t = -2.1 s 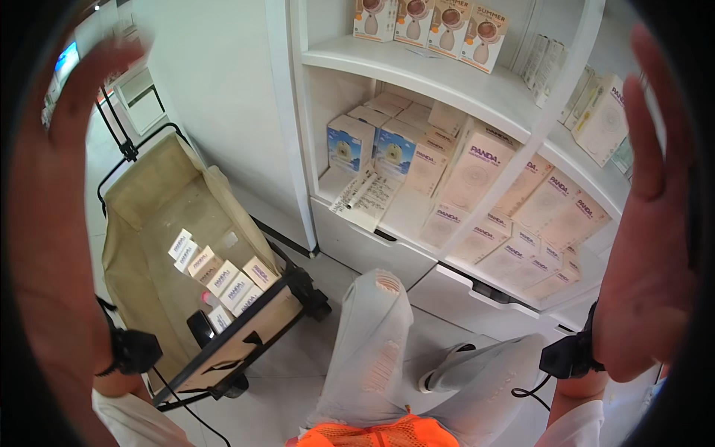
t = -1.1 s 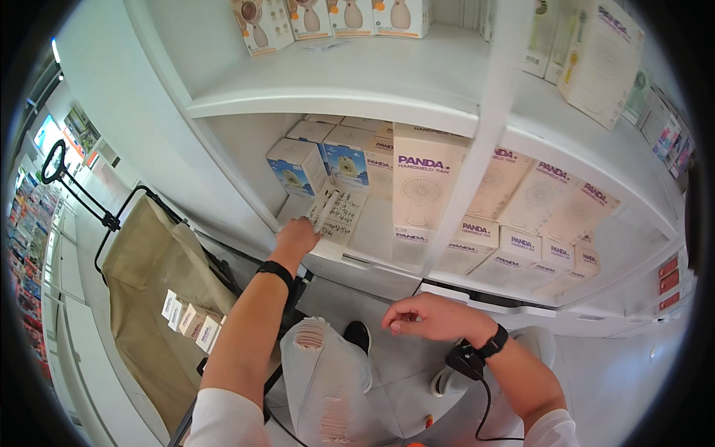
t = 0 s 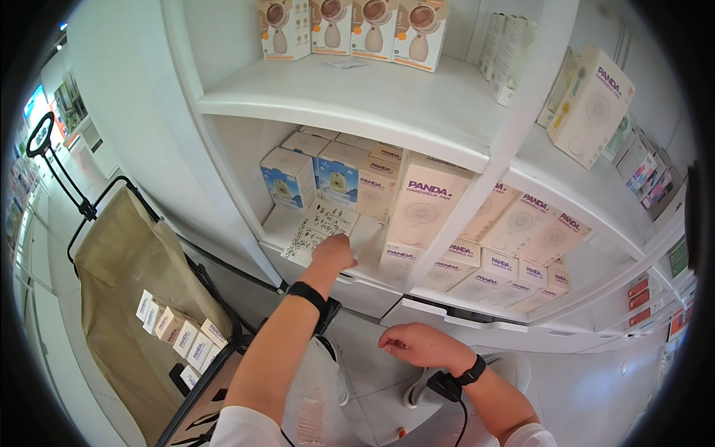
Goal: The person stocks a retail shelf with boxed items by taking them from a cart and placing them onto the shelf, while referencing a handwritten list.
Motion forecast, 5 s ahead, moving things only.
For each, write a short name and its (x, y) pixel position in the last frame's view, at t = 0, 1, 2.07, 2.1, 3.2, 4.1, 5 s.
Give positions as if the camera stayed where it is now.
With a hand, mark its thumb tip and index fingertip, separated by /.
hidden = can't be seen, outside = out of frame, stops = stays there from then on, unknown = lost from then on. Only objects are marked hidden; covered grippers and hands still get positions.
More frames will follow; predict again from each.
left hand: (356, 267)/(342, 250) (374, 194)/(379, 170) (290, 177)/(300, 169) (290, 178)/(300, 170) (293, 174)/(291, 163) (320, 175)/(323, 169) (266, 230)/(258, 213)
right hand: (389, 348)/(384, 344) (375, 287)/(365, 269) (343, 187)/(352, 160) (343, 184)/(351, 158) (344, 118)/(342, 120) (357, 162)/(358, 145) (341, 275)/(332, 260)

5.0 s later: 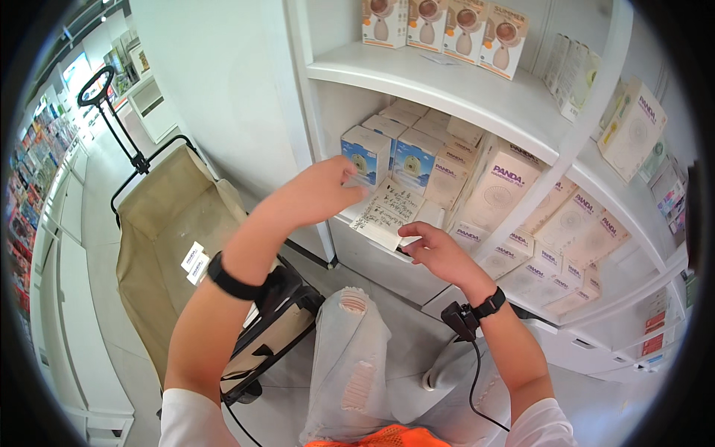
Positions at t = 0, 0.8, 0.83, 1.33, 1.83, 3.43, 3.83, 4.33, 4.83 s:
blue and white fan box: (364, 155) (371, 159) (372, 159) (374, 164) (385, 218) (187, 261) (180, 256) (202, 265) (215, 280)
left hand: (363, 191)/(350, 178) (376, 163)/(353, 140) (376, 163)/(352, 139) (375, 164)/(358, 127) (370, 211)/(368, 153) (152, 247)/(156, 229) (173, 246)/(157, 240) (199, 242)/(189, 252) (207, 245)/(201, 259)
right hand: (410, 249)/(403, 234) (416, 253)/(410, 254) (415, 254)/(409, 254) (409, 253)/(403, 252) (389, 274)/(427, 214) (419, 296)/(420, 286) (422, 291)/(416, 288) (411, 285)/(406, 284) (401, 282)/(398, 280)

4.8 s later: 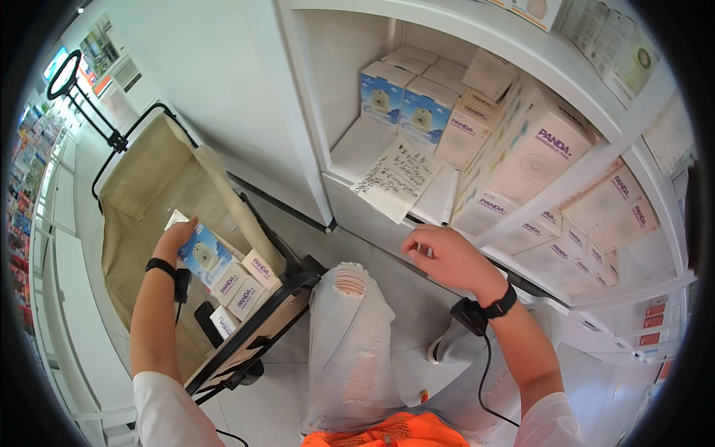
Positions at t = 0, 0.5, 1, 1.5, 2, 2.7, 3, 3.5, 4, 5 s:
cream PANDA fan box: (460, 140) (460, 140) (460, 140) (460, 140) (460, 140) (477, 132) (477, 139) (462, 132) (457, 136) (193, 223)
left hand: (193, 218)/(189, 234) (190, 233)/(190, 234) (191, 247)/(195, 236) (188, 258)/(199, 240) (178, 246)/(188, 231) (395, 147)/(391, 140) (411, 141)/(409, 136) (405, 143)/(405, 139) (400, 140)/(399, 137) (178, 211)/(185, 195)
right hand: (414, 257)/(410, 254) (416, 220)/(421, 185) (205, 206)/(217, 183) (185, 200)/(196, 201) (165, 190)/(172, 191) (443, 114)/(468, 93) (451, 117)/(473, 99) (459, 114)/(476, 97) (459, 115)/(475, 97) (310, 197)/(319, 141)

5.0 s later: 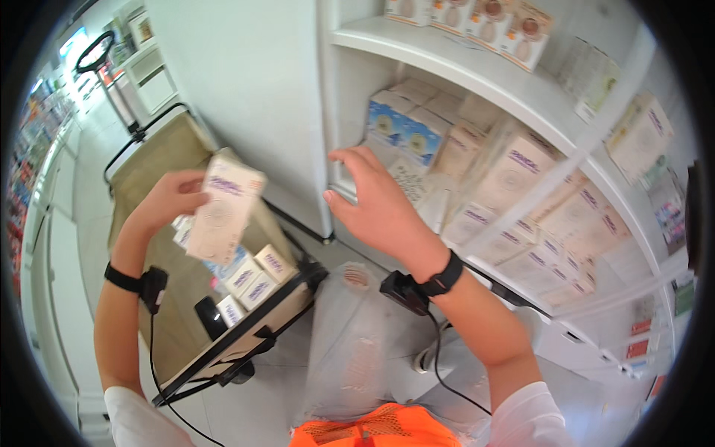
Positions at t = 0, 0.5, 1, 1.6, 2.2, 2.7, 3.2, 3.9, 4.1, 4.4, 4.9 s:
cream PANDA fan box: (225, 209) (220, 236) (242, 241) stops
cream PANDA fan box: (458, 152) (470, 146) (471, 144) (466, 150) (428, 136) (212, 222) (208, 240) (207, 226) stops
blue and white fan box: (420, 139) (420, 139) (420, 139) (420, 139) (420, 139) (420, 139) (414, 136) (392, 140) (286, 195) (228, 247) (243, 266)
left hand: (209, 198)/(214, 187) (203, 238)/(196, 242) (315, 186)/(310, 180) (380, 183)/(376, 179) (373, 183)/(367, 165) (212, 204)/(204, 183) (201, 216)/(192, 210) (269, 210)/(265, 165) (262, 226)/(249, 139) (213, 241)/(199, 195) (213, 257)/(193, 244)
right hand: (335, 194)/(345, 152) (434, 146)/(456, 125) (453, 142)/(465, 132) (451, 140)/(465, 127) (433, 140)/(446, 120) (338, 170)/(343, 138) (425, 144)/(433, 124) (407, 168)/(407, 129) (329, 208)/(314, 152) (283, 197)/(277, 160) (396, 130)/(409, 105)

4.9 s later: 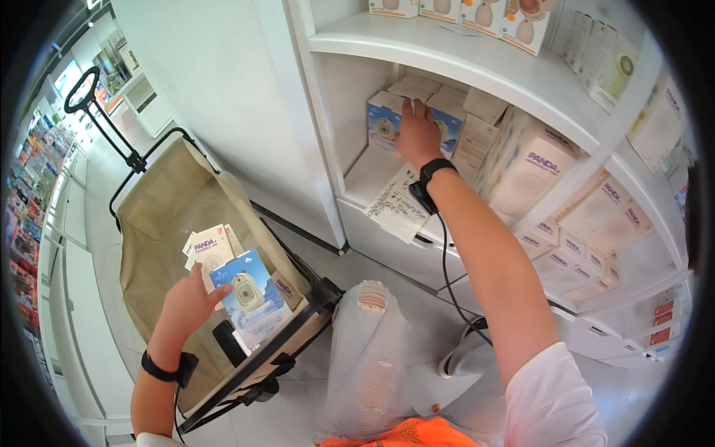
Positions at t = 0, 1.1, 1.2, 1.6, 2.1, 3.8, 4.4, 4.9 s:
blue and white fan box: (250, 295) (249, 309) stops
blue and white fan box: (388, 123) (171, 310) (143, 325) (167, 310) (193, 313) (164, 293) stops
blue and white fan box: (446, 129) (446, 129) (446, 129) (446, 129) (440, 120) (138, 280) (180, 317) (184, 317)
blue and white fan box: (410, 91) (410, 91) (410, 91) (410, 91) (410, 91) (410, 91) (410, 91) (402, 112)
left hand: (220, 289)/(199, 276) (201, 331)/(155, 233) (181, 339)/(130, 238) (163, 317)/(150, 285) (181, 328)/(169, 299) (141, 297)/(115, 247) (161, 306)/(155, 281) (156, 299)/(158, 287)
right hand: (396, 133)/(405, 105) (262, 327)/(199, 279) (213, 338)/(151, 292) (292, 205)/(289, 188) (414, 136)/(425, 112) (179, 283)/(156, 245) (396, 171)/(401, 155) (414, 118)/(421, 95)

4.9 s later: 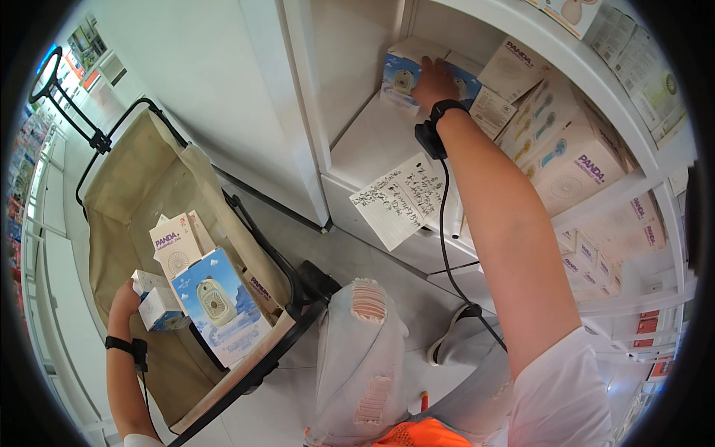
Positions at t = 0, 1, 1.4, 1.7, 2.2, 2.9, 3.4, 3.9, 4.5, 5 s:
blue and white fan box: (404, 78) (113, 384) (165, 355) (178, 357) (193, 367) stops
pair of blue and white fan boxes: (460, 80) (460, 80) (460, 80) (460, 80) (460, 80) (429, 72) (426, 74) (421, 75) (402, 86) (379, 395)
left hand: (132, 293)/(134, 278) (151, 398)/(80, 328) (159, 361)/(141, 327) (182, 365)/(168, 343) (168, 331)/(153, 348) (398, 168)/(380, 153) (395, 171)/(379, 168) (394, 176)/(379, 174) (382, 177)/(367, 175) (289, 227)/(275, 171)
right hand: (417, 85)/(427, 61) (171, 389)/(93, 335) (188, 330)/(176, 295) (289, 240)/(288, 230) (407, 89)/(424, 71) (432, 65)/(437, 53) (428, 69)/(441, 45) (428, 81)/(436, 49) (410, 87)/(420, 58) (425, 160)/(445, 95)

